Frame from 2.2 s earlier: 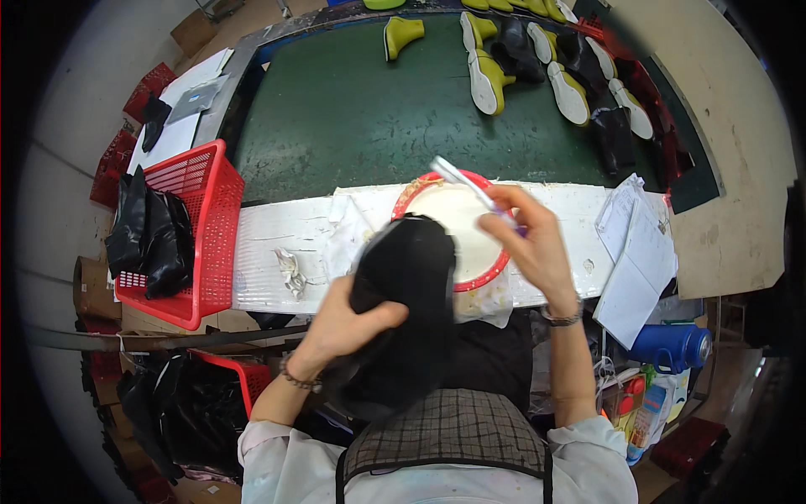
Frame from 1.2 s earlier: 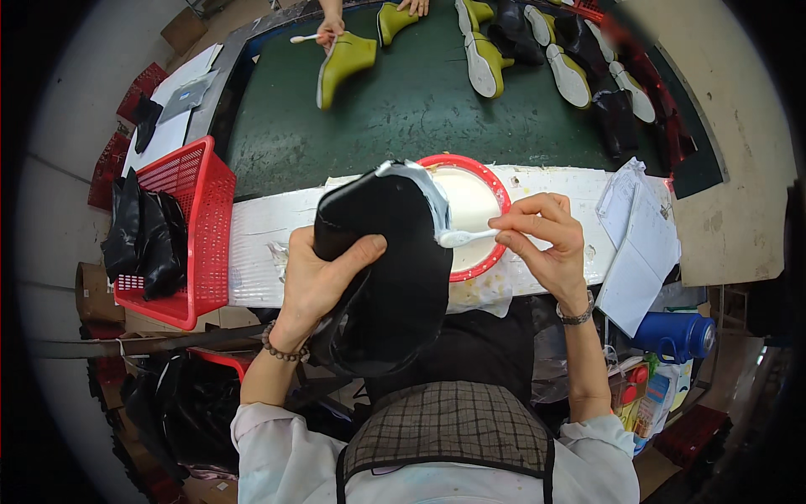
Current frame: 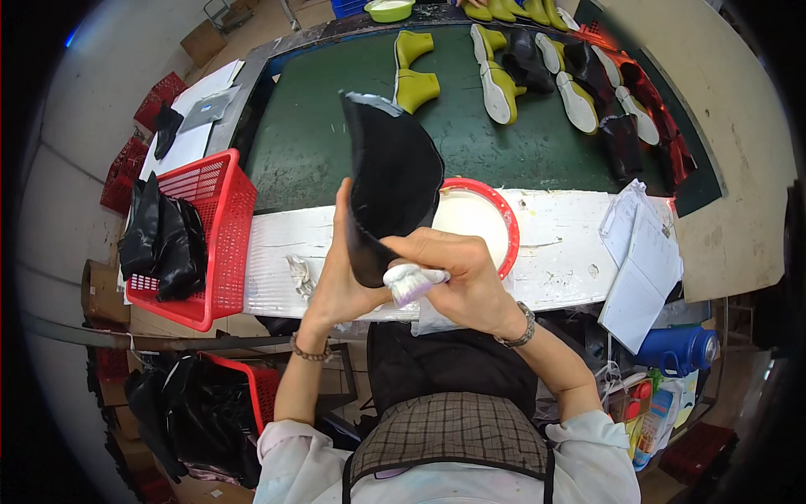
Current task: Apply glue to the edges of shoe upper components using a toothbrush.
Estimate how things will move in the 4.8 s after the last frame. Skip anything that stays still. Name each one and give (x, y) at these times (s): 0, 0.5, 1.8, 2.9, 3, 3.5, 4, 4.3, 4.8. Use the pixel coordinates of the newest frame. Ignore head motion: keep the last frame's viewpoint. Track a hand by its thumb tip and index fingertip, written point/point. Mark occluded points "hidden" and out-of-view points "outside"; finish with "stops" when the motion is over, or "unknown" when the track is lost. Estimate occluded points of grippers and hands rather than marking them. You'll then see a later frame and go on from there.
white and purple toothbrush: (418, 280) (509, 240) (496, 246) (505, 219) (492, 225) (480, 227) (457, 230) (425, 233) (604, 204)
black leather boot upper: (390, 189) (397, 211) (409, 193) (369, 272) (381, 285) (398, 292) (438, 321) (461, 331) (540, 132)
left hand: (403, 282)/(340, 182) (375, 279)/(355, 229) (402, 269)/(373, 218) (308, 340)/(316, 285) (305, 343)/(317, 282) (325, 348)/(351, 294) (362, 360)/(389, 324) (374, 363)/(398, 348) (473, 144)/(489, 156)
right hand: (416, 275)/(388, 242) (527, 241)/(526, 230) (511, 255)/(516, 234) (519, 230)/(520, 216) (510, 229)/(511, 212) (498, 229)/(496, 215) (481, 227)/(479, 212) (449, 229)/(444, 212) (594, 206)/(589, 205)

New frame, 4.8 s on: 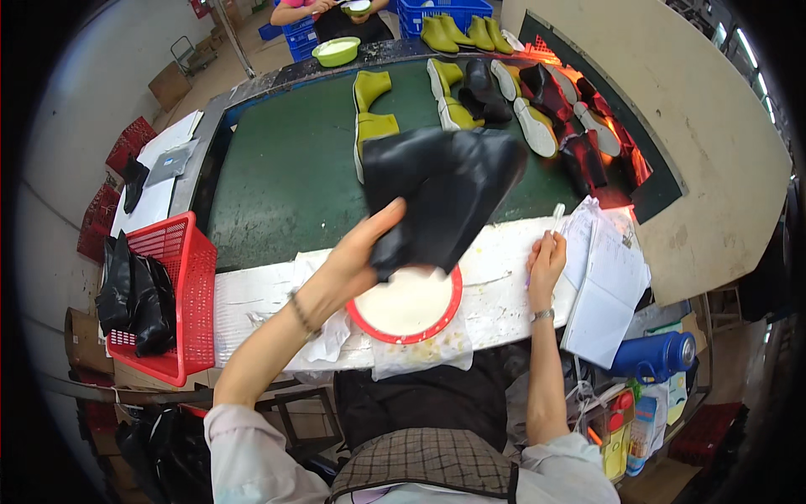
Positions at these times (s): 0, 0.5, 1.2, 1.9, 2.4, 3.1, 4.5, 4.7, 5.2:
white and purple toothbrush: (554, 227) (522, 218) (535, 214) (383, 236) (403, 292) (423, 294) (386, 281) (450, 283) (441, 262)
black leather boot upper: (438, 192) (466, 153) (472, 179) stops
black leather boot upper: (151, 306) (151, 306) (147, 324) (285, 335) (348, 391) (363, 372) (314, 271) (318, 270) (363, 288)
left hand: (397, 198)/(419, 204) (488, 171)/(478, 174) (161, 320)/(150, 320) (219, 362)/(227, 340) (358, 398)/(358, 353) (373, 348)/(371, 334) (318, 324)/(288, 277) (317, 324)/(292, 280) (346, 351)/(337, 310)
right hand: (544, 232)/(540, 231) (539, 231)/(535, 228) (539, 227)/(534, 233) (362, 273)/(358, 255) (408, 305)/(416, 289) (439, 294)/(436, 282) (389, 300)/(389, 281) (466, 284)/(466, 274) (459, 272)/(459, 261)

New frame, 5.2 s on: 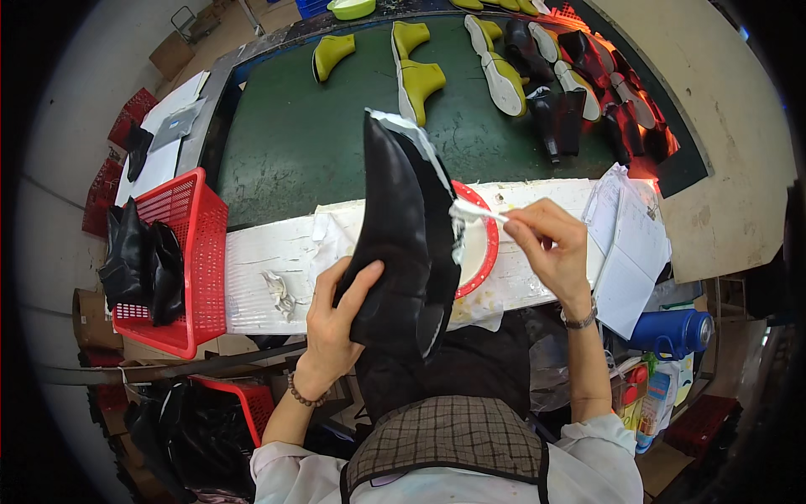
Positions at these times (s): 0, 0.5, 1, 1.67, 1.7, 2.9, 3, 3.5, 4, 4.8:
white and purple toothbrush: (489, 214) (481, 217) (456, 290) (469, 232) (467, 232) (448, 239) (440, 241) (447, 150) (540, 162) (534, 170)
black leather boot upper: (405, 239) (391, 220) (376, 189) (369, 272) (370, 271) (425, 315) (429, 318) (404, 267) (384, 119) (453, 50)
left hand: (380, 311)/(377, 264) (370, 282)/(357, 238) (357, 252)/(337, 210) (319, 327)/(321, 309) (320, 326)/(323, 303) (367, 352)/(386, 341) (371, 356)/(391, 342) (356, 349)/(398, 315) (375, 171)/(386, 153) (445, 77)/(442, 47)
right hand: (508, 227)/(507, 214) (497, 227)/(497, 209) (475, 292)/(474, 277) (495, 235)/(495, 221) (491, 236)/(491, 220) (471, 238)/(466, 221) (463, 240)/(458, 224) (470, 159)/(462, 159) (534, 177)/(529, 176) (528, 183)/(525, 182)

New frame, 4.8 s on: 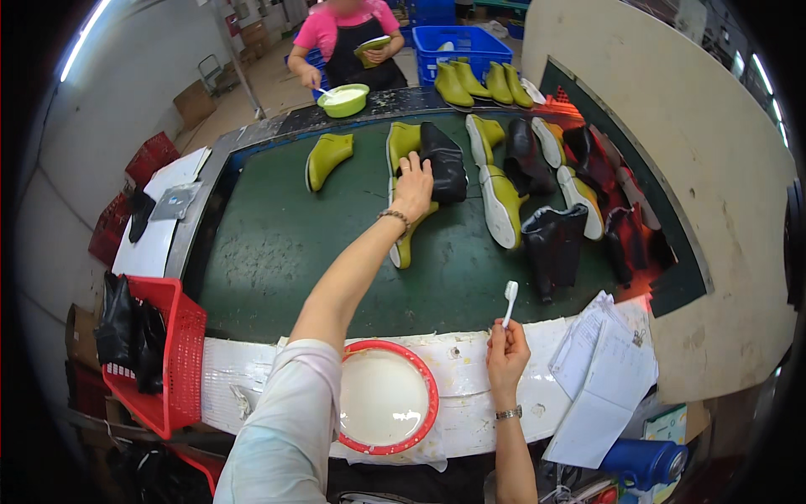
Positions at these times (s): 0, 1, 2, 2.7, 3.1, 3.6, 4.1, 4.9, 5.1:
white and purple toothbrush: (508, 312) (521, 297) (451, 379) (453, 388) (403, 420) (414, 416) (326, 418) (436, 395) (424, 399)
black leather boot upper: (442, 164) (461, 172) stops
black leather boot upper: (150, 349) (154, 342) (267, 395) (254, 451) (296, 466) (285, 463) (295, 391) (303, 389) (321, 410)
left hand: (429, 198)/(427, 165) (171, 345)/(155, 337) (310, 414)/(278, 362) (248, 419)/(284, 379) (288, 429)/(333, 420) (267, 411)/(303, 378) (287, 318)/(280, 272) (324, 442)/(273, 371) (321, 458)/(293, 393)
right hand: (499, 327)/(497, 325) (519, 309)/(512, 318) (463, 383)/(465, 375) (470, 402)/(469, 394) (425, 424)/(419, 412) (429, 424)/(427, 413) (327, 431)/(324, 409) (449, 400)/(452, 390) (442, 407)/(442, 397)

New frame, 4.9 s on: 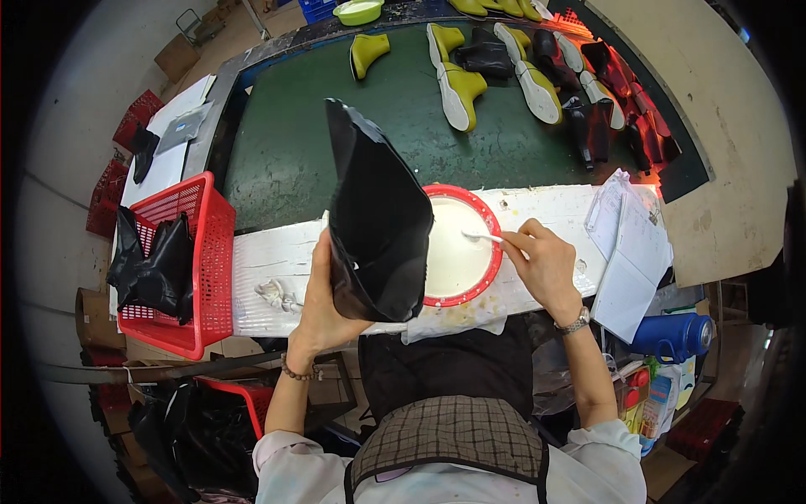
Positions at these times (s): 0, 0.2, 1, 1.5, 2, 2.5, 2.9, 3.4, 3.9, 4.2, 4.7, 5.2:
white and purple toothbrush: (492, 238) (493, 227) (492, 206) (478, 265) (494, 236) (489, 219) (492, 236) (444, 222) (431, 229) (376, 241) (486, 221) (488, 172)
black leather boot upper: (378, 220) (398, 243) (407, 233) (386, 178) (348, 216) (366, 286) (355, 289) (387, 307) (416, 315) (438, 313) (369, 301) (359, 251)
left hand: (385, 309)/(330, 226) (384, 329)/(356, 245) (389, 320)/(357, 244) (393, 264)/(342, 201) (334, 309)/(309, 251) (294, 370)/(298, 289) (273, 363)/(284, 303) (287, 373)/(316, 298) (320, 368)/(366, 296) (342, 365)/(388, 301) (298, 371)/(300, 303) (312, 360)/(340, 280)
right hand: (506, 241)/(507, 232) (512, 233)/(509, 222) (511, 221)/(512, 210) (498, 270)/(499, 252) (507, 235)/(509, 229) (508, 227)/(508, 212) (506, 240)/(504, 227) (473, 222)/(468, 209) (461, 224)/(453, 211) (410, 232)/(398, 221) (495, 224)/(491, 208) (450, 274)/(494, 155)

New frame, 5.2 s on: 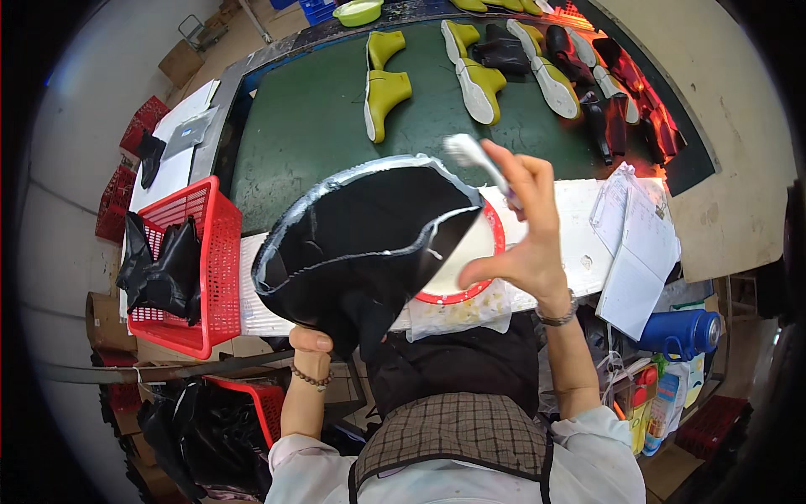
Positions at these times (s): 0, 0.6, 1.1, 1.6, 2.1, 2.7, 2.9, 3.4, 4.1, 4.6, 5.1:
white and purple toothbrush: (489, 168) (483, 136) (467, 225) (484, 221) (559, 179) (578, 188) (581, 187) (551, 210) (506, 229) (471, 239) (472, 228)
black leather boot upper: (363, 249) (377, 258) (378, 204) (389, 205) (415, 137) (540, 104) stops
black leather boot upper: (169, 271) (169, 271) (169, 271) (169, 271) (169, 271) (169, 271) (169, 271) (166, 282) (154, 227) (369, 315) (373, 267)
left hand: (316, 357)/(344, 279) (357, 347)/(349, 274) (381, 281)/(353, 232) (385, 281)/(367, 243) (426, 194)/(389, 130) (541, 108)/(530, 122) (553, 134)/(537, 130) (207, 255)/(173, 220) (150, 200)/(137, 187) (405, 289)/(402, 276) (367, 212)/(361, 213)
right hand: (452, 272)/(494, 151) (459, 194)/(500, 117) (487, 233)/(487, 214) (497, 237)/(498, 220) (559, 190)/(544, 194) (572, 200)/(566, 206) (568, 195)/(567, 202) (531, 271)/(557, 195) (523, 235)/(524, 224) (503, 237)/(497, 222) (495, 238)/(490, 220)

